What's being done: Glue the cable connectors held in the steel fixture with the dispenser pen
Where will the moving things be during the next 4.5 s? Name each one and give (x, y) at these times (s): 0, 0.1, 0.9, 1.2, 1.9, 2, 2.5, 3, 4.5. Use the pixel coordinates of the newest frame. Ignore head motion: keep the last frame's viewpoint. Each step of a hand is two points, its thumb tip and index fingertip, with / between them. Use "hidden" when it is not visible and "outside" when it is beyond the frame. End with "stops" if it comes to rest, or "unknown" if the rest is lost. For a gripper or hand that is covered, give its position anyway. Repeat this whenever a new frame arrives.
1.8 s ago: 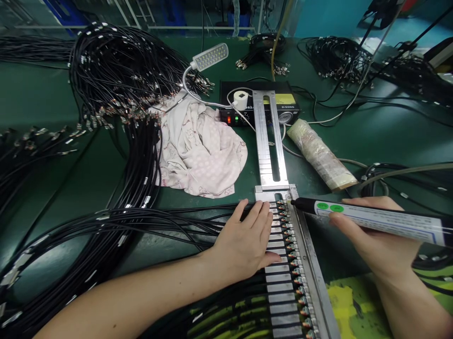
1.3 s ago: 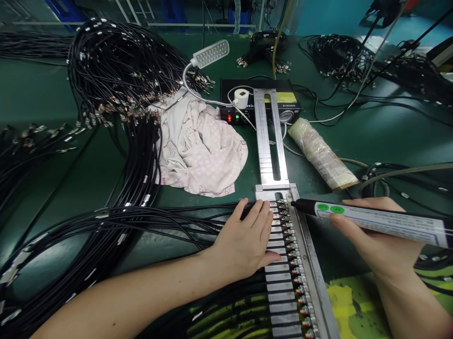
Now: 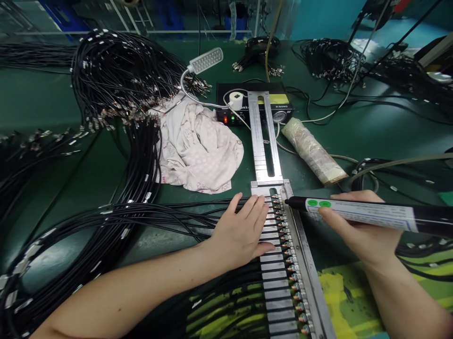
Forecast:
black and white glue dispenser pen: (365, 213) (364, 212) (365, 214) (366, 215) (378, 221) (376, 221) (369, 219) stops
right hand: (319, 203)/(333, 199) (319, 203)/(333, 199) (319, 204)/(333, 200) (319, 204)/(334, 201) (327, 210)/(345, 208) (324, 209)/(342, 208) (320, 209)/(336, 206) (320, 209)/(336, 206) (322, 213)/(339, 210)

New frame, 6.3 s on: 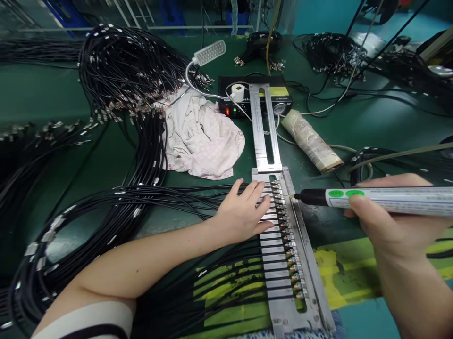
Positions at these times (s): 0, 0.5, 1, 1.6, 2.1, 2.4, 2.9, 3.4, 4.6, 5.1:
black and white glue dispenser pen: hidden (369, 207) (366, 207) (371, 210) (380, 217) (377, 219) (374, 218) (375, 219) (373, 216) (371, 216)
left hand: (272, 223)/(267, 198) (272, 222)/(269, 202) (272, 222)/(268, 202) (272, 222)/(268, 202) (272, 222)/(264, 210) stops

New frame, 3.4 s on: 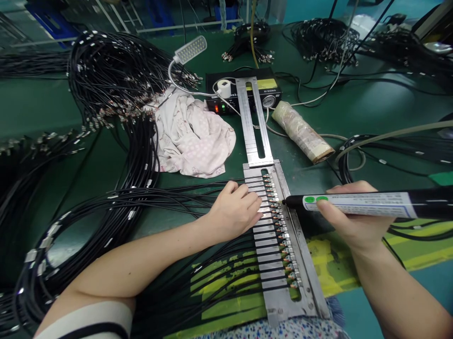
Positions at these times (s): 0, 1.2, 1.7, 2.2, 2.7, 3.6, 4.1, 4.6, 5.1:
black and white glue dispenser pen: (362, 204) (361, 201) (359, 202) (396, 207) (371, 205) (367, 206) (368, 206) (406, 227) (377, 224)
left hand: (262, 212)/(256, 204) (264, 214)/(255, 205) (263, 214)/(256, 205) (265, 222)/(259, 202) (276, 277)/(259, 231) (273, 268)/(258, 227) (274, 267)/(259, 228) (281, 283)/(269, 238) (281, 281)/(268, 238)
right hand: (316, 197)/(330, 196) (313, 193)/(328, 190) (313, 194)/(328, 191) (340, 196)/(351, 194) (322, 197)/(335, 199) (317, 199)/(333, 200) (319, 197)/(333, 197) (346, 214)/(360, 211) (326, 212)/(342, 211)

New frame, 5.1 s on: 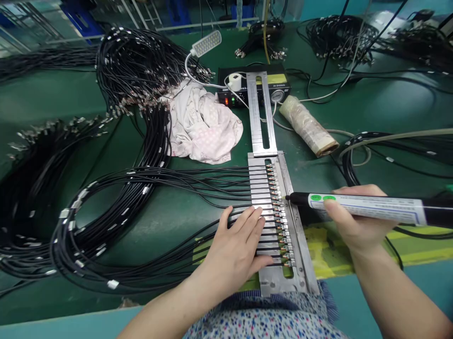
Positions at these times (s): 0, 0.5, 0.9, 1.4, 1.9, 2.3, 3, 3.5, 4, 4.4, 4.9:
black and white glue dispenser pen: (369, 207) (367, 206) (369, 208) (370, 209) (380, 216) (372, 214) (373, 215) (380, 216) (380, 221) (374, 219) (376, 221)
right hand: (323, 197)/(338, 195) (319, 196)/(335, 194) (321, 198)/(337, 196) (320, 198)/(336, 196) (330, 204)/(346, 200) (323, 203)/(339, 200) (323, 205)/(340, 201) (330, 204)/(348, 199) (329, 211)/(346, 205) (324, 209)/(341, 204) (326, 211)/(340, 204)

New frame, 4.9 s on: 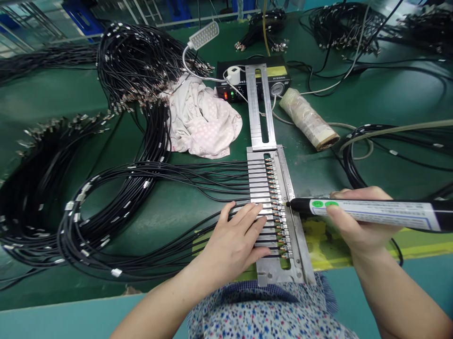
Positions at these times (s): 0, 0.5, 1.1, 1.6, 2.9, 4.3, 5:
black and white glue dispenser pen: (374, 212) (375, 213) (377, 212) (374, 210) (428, 229) (376, 217) (395, 218)
right hand: (324, 203)/(338, 196) (323, 203)/(339, 198) (323, 202)/(339, 194) (323, 200)/(340, 194) (389, 216)/(389, 199) (325, 207)/(340, 201) (344, 208)/(362, 199)

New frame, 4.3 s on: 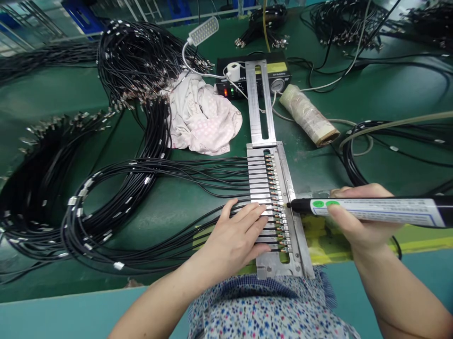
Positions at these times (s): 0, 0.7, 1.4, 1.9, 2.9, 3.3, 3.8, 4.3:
black and white glue dispenser pen: (374, 210) (393, 210) (382, 221) (384, 223) (396, 229) (386, 227) stops
left hand: (270, 246)/(269, 220) (270, 246)/(269, 221) (272, 246)/(273, 224) (272, 246)/(272, 225) (272, 252)/(271, 227) (275, 264)/(273, 233) (275, 261)/(273, 232) (272, 259)/(272, 232)
right hand: (324, 202)/(339, 195) (343, 202)/(361, 192) (329, 211)/(343, 203) (328, 213)/(345, 204) (338, 219)/(356, 210) (330, 217)/(349, 210) stops

